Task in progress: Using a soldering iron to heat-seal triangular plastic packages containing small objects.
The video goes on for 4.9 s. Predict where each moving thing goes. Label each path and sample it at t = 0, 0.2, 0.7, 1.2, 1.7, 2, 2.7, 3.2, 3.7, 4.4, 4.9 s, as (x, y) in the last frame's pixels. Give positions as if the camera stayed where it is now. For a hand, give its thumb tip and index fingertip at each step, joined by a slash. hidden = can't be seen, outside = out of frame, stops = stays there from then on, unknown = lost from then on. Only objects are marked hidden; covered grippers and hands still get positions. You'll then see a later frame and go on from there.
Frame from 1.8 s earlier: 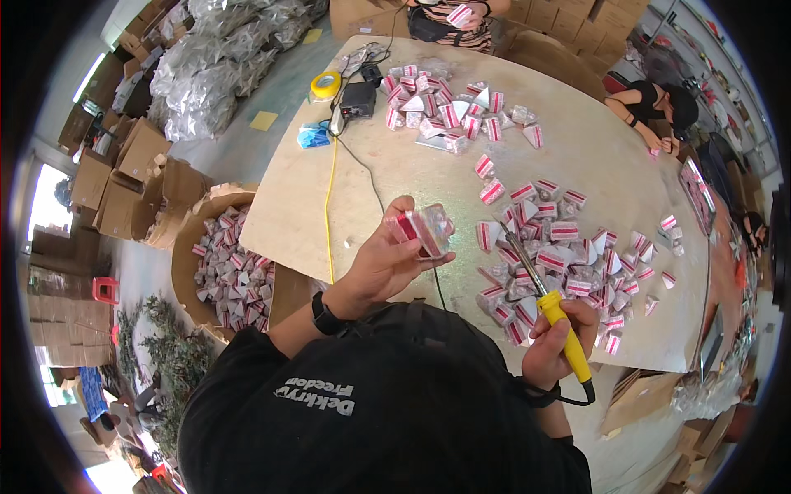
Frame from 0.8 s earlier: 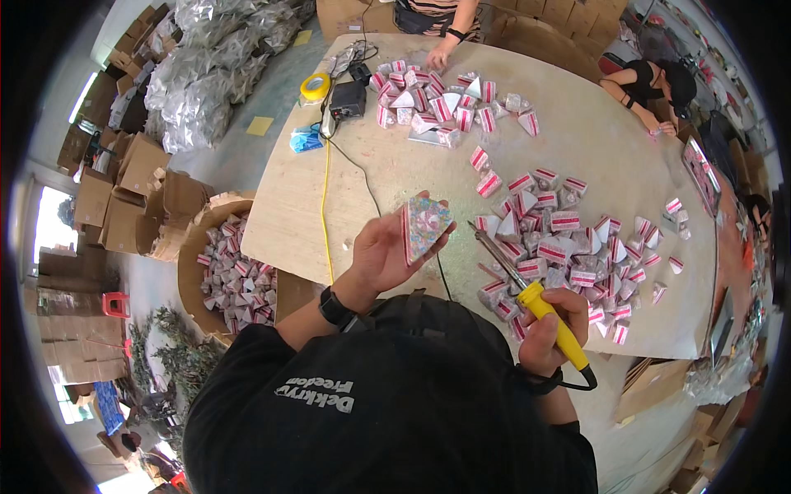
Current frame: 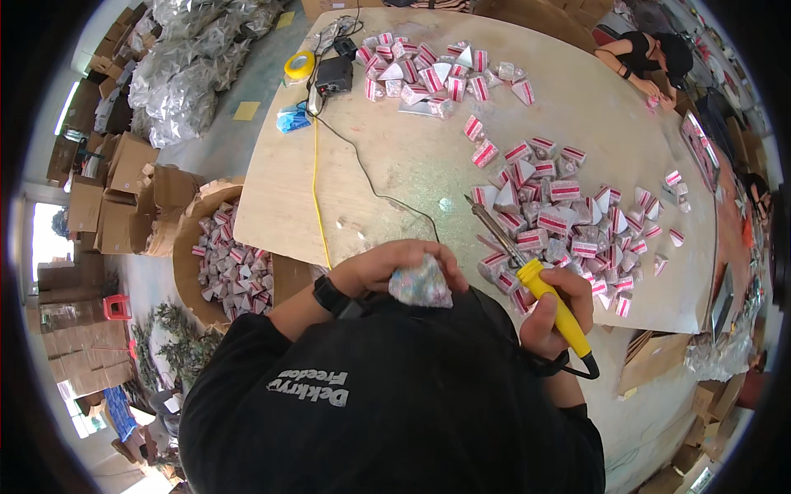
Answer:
yellow soldering iron: (533, 277) (537, 274) (516, 297) (503, 295) (504, 295) (503, 295) (507, 290) (506, 296) (505, 295) (499, 292) (520, 288)
triangular sprinkle-topped package: (421, 284) (426, 286) (403, 230) (404, 234) (403, 235) (403, 238) (406, 240) (408, 244) (409, 249) (407, 245) (390, 235)
left hand: (425, 261)/(452, 275) (419, 301)/(456, 284) (375, 203)/(429, 216) (380, 207)/(431, 221) (384, 202)/(433, 221) (386, 201)/(432, 224) (394, 207)/(437, 229) (398, 206)/(435, 235) (399, 210)/(436, 241) (396, 210)/(432, 235) (373, 200)/(411, 227)
right hand: (543, 295)/(548, 273) (549, 294)/(553, 273) (537, 321)/(537, 298) (516, 317)/(520, 296) (518, 313)/(519, 295) (515, 311)/(516, 296) (523, 296)/(520, 286) (526, 301)/(523, 293) (520, 301)/(520, 292) (515, 295)/(513, 288) (546, 304)/(541, 285)

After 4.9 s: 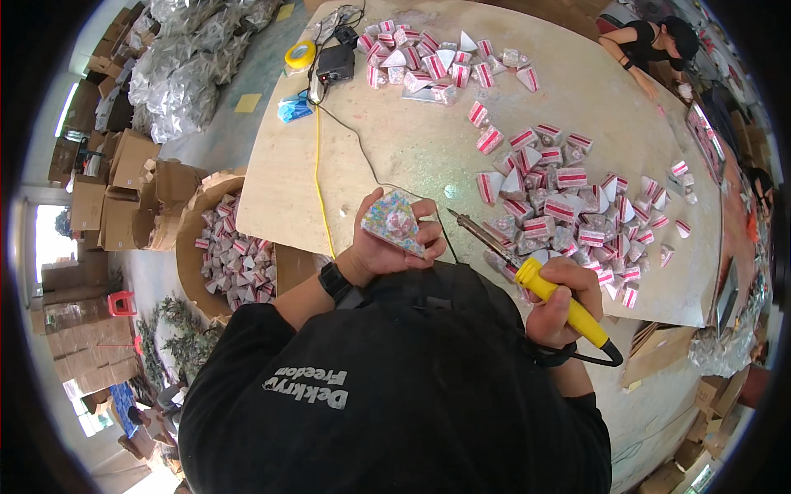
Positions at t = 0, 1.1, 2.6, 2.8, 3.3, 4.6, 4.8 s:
yellow soldering iron: (530, 275) (598, 223) (580, 223) (536, 209) (514, 221) (580, 209) (571, 212)
triangular sprinkle-topped package: (489, 186) (489, 186) (427, 202) (422, 208) (442, 248) (449, 244) (454, 246)
triangular sprinkle-topped package: (513, 183) (513, 183) (453, 233) (466, 235) (475, 260) (513, 224) (500, 219)
left hand: (376, 186)/(416, 213) (419, 205)/(410, 203) (408, 191)/(447, 198) (404, 188)/(452, 190) (439, 215)/(474, 227) (438, 191)/(485, 210) (435, 207)/(477, 236)
right hand: (558, 292)/(552, 272) (610, 246)/(609, 223) (567, 248)/(565, 238) (488, 256)/(511, 225) (468, 267)/(497, 230) (497, 239)/(549, 205) (496, 243)/(534, 213)

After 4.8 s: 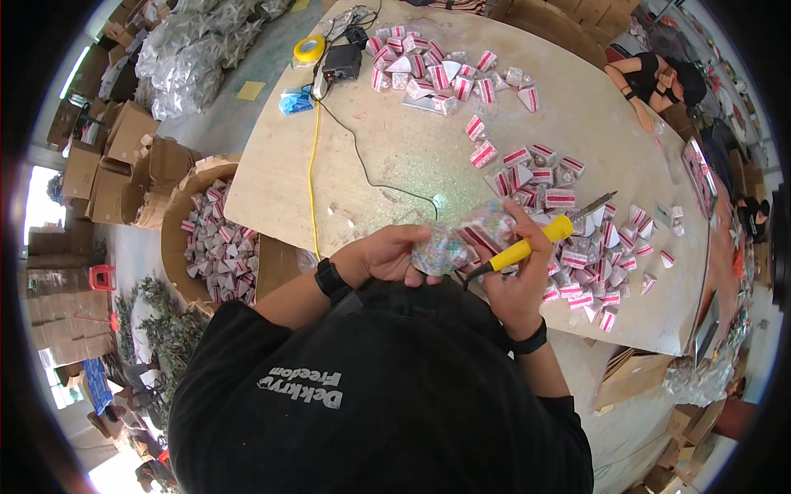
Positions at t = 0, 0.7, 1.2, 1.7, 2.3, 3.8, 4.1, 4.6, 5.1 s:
yellow soldering iron: (556, 230) (534, 227) (546, 238) (530, 290) (518, 287) (515, 287) (514, 289) (523, 297) (508, 302)
triangular sprinkle-topped package: (439, 251) (431, 258) (422, 240) (415, 231) (424, 245) (424, 252) (423, 255) (421, 249) (418, 250)
triangular sprinkle-topped package: (487, 230) (456, 226) (432, 199) (418, 189) (431, 203) (432, 211) stops
left hand: (424, 212)/(462, 245) (421, 193)/(479, 233) (403, 183)/(451, 198) (386, 180)/(433, 185) (400, 191)/(443, 196) (404, 201)/(443, 202) (403, 205)/(443, 203) (400, 194)/(443, 201) (394, 190)/(441, 199)
right hand: (480, 253)/(520, 227) (467, 261)/(495, 244) (513, 276)/(525, 267) (543, 302)/(542, 280) (520, 299)/(531, 279) (515, 296)/(526, 281) (516, 297)/(525, 283) (524, 311)/(534, 291) (507, 322)/(519, 296)

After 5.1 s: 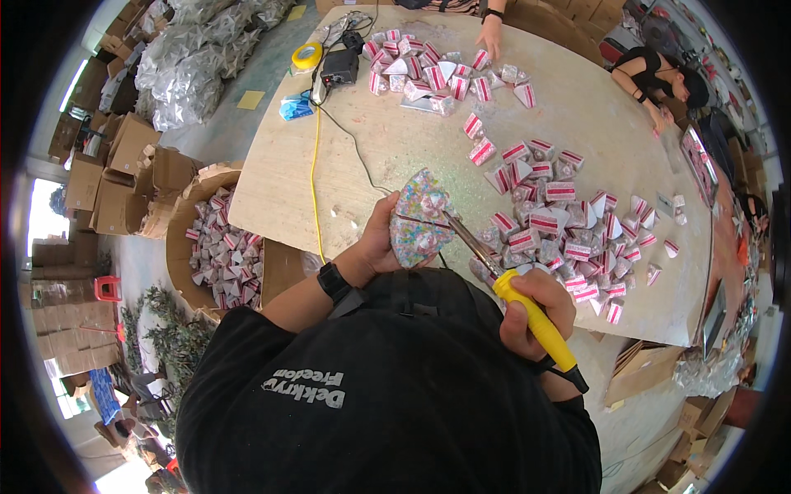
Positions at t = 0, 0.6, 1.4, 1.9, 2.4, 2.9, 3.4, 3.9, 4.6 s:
yellow soldering iron: (509, 287) (504, 278) (494, 295) stops
right hand: (509, 307)/(520, 281) (501, 292)/(514, 271) (494, 309)/(503, 292) (490, 304)/(502, 288) (489, 301)/(500, 285) (487, 303)/(498, 287) stops

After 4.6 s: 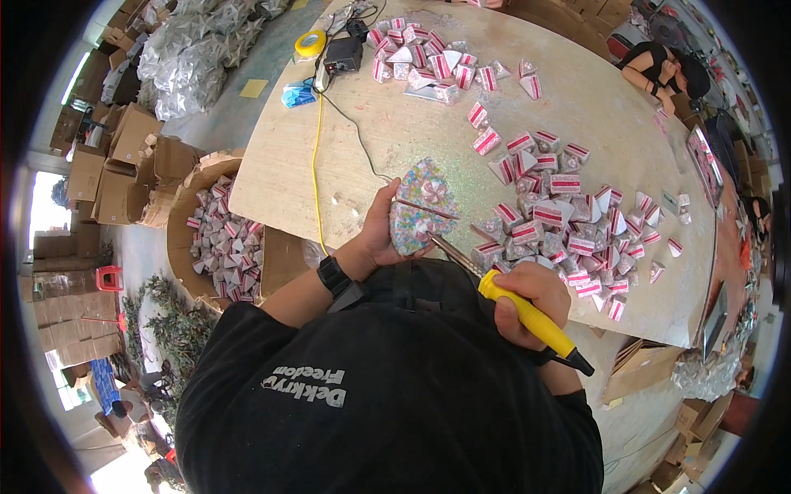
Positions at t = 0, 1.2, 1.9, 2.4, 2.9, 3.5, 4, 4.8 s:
yellow soldering iron: (492, 285) (500, 287) (555, 254) (571, 229) (588, 242) (583, 239) (576, 215) (558, 208)
triangular sprinkle-topped package: (415, 227) (415, 227) (339, 203) hidden hidden hidden hidden hidden
triangular sprinkle-topped package: (426, 188) (426, 186) (335, 171) hidden hidden hidden hidden hidden
triangular sprinkle-topped package: (477, 114) (477, 114) (477, 114) (477, 114) (477, 114) (474, 116) (477, 140) (462, 190)
triangular sprinkle-topped package: (487, 141) (487, 141) (487, 141) (487, 141) (487, 141) hidden hidden (500, 221)
left hand: (395, 174)/(442, 187) (393, 174)/(440, 188) (307, 179)/(337, 177) (212, 188)/(218, 191) (465, 176)/(451, 149) (495, 155)/(487, 133) (478, 145)/(468, 145) (443, 202)/(479, 170)
right hand: (490, 300)/(502, 282) (504, 296)/(510, 282) (568, 253)/(562, 243) (587, 237)/(583, 222) (583, 261)/(592, 241) (579, 253)/(584, 238) (571, 232)/(576, 218) (509, 225)/(541, 212)

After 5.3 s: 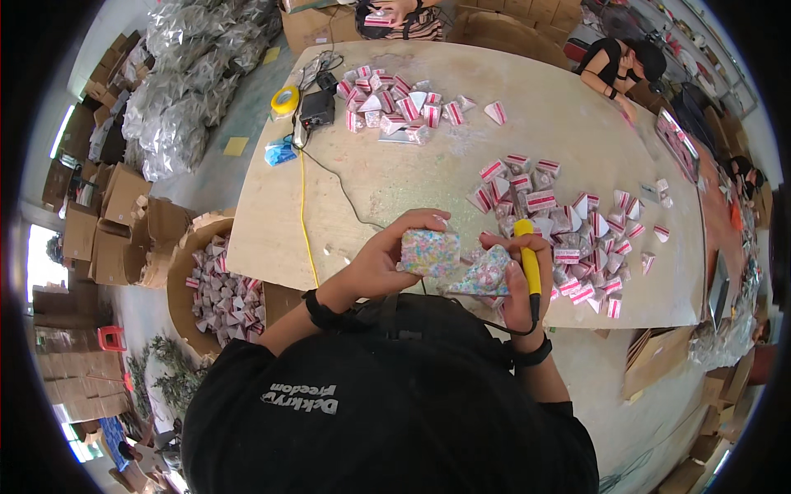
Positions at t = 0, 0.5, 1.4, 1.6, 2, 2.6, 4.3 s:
yellow soldering iron: (524, 232) (512, 238) (508, 238) (518, 238) (545, 239) (500, 307) (504, 296)
triangular sprinkle-topped package: (429, 252) (423, 266) (432, 259) (443, 263) (434, 265) (390, 223) (391, 226)
triangular sprinkle-topped package: (484, 274) (469, 284) (458, 280) (466, 278) (472, 270) (424, 218) (432, 223)
left hand: (428, 275)/(439, 223) (397, 242)/(456, 228) (409, 217)/(453, 233) (423, 220)/(481, 239) (411, 232)/(475, 238) (366, 228)/(397, 185) (376, 234)/(409, 189)
right hand: (512, 265)/(517, 242) (495, 277)/(502, 251) (478, 277)/(490, 253) (481, 275)/(493, 250) (496, 274)/(520, 240) (505, 326)/(515, 304) (509, 316)/(522, 295)

